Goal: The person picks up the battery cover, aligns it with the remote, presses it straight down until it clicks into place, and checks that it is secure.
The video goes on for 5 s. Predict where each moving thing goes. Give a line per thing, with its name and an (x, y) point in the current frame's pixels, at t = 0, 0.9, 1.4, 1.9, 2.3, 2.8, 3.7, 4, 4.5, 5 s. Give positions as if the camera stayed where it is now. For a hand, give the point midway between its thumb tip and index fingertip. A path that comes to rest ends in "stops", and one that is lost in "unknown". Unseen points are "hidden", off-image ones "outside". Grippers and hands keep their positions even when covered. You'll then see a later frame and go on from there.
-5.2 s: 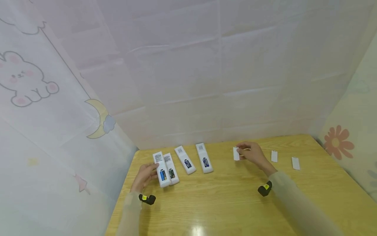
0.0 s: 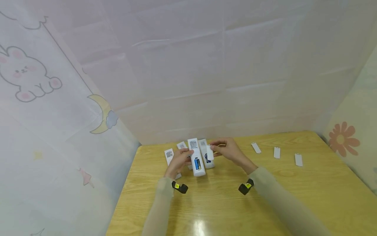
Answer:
white battery cover: (210, 153) (205, 156) (204, 159) (202, 161) stops
right hand: (214, 147) (210, 149) (208, 152) (206, 155) stops

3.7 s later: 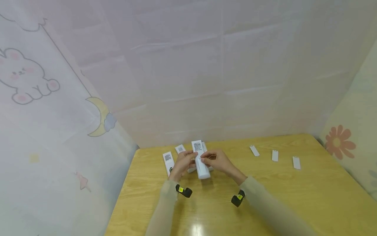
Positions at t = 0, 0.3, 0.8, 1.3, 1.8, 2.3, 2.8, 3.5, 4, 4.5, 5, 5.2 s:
white remote control: (200, 159) (200, 159) (200, 159) (201, 159) (199, 158) (198, 158) (199, 157) (200, 158) (199, 158) (194, 158) (189, 158) (187, 158)
white battery cover: (201, 165) (202, 165) (202, 164) (203, 166) (201, 165) (200, 165) (200, 165) (201, 165) (201, 166) (197, 166) (192, 166) (190, 166)
left hand: (199, 152) (199, 152) (199, 152) (200, 152) (199, 151) (197, 151) (198, 151) (199, 151) (197, 151) (192, 151) (187, 152) (185, 153)
right hand: (205, 159) (206, 159) (205, 160) (206, 160) (206, 158) (205, 159) (205, 160) (206, 161) (206, 161) (203, 162) (200, 166) (198, 166)

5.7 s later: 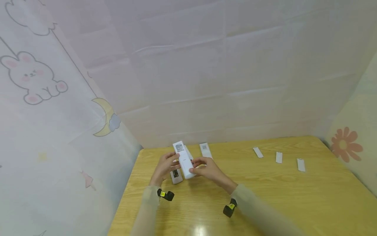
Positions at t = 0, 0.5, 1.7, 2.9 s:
white remote control: (184, 160) (181, 159) (170, 160) (163, 165)
white battery cover: (187, 168) (184, 166) (172, 167) (166, 172)
left hand: (182, 154) (179, 153) (168, 155) (162, 160)
right hand: (194, 168) (191, 166) (179, 168) (174, 175)

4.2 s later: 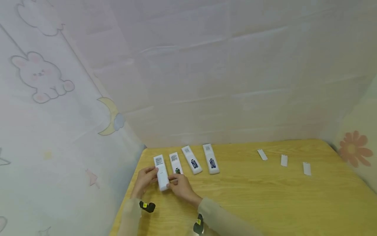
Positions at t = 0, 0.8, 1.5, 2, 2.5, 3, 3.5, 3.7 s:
left hand: (159, 169) (157, 173) (157, 174) (158, 175) (158, 177) (158, 177) (158, 175) (159, 173)

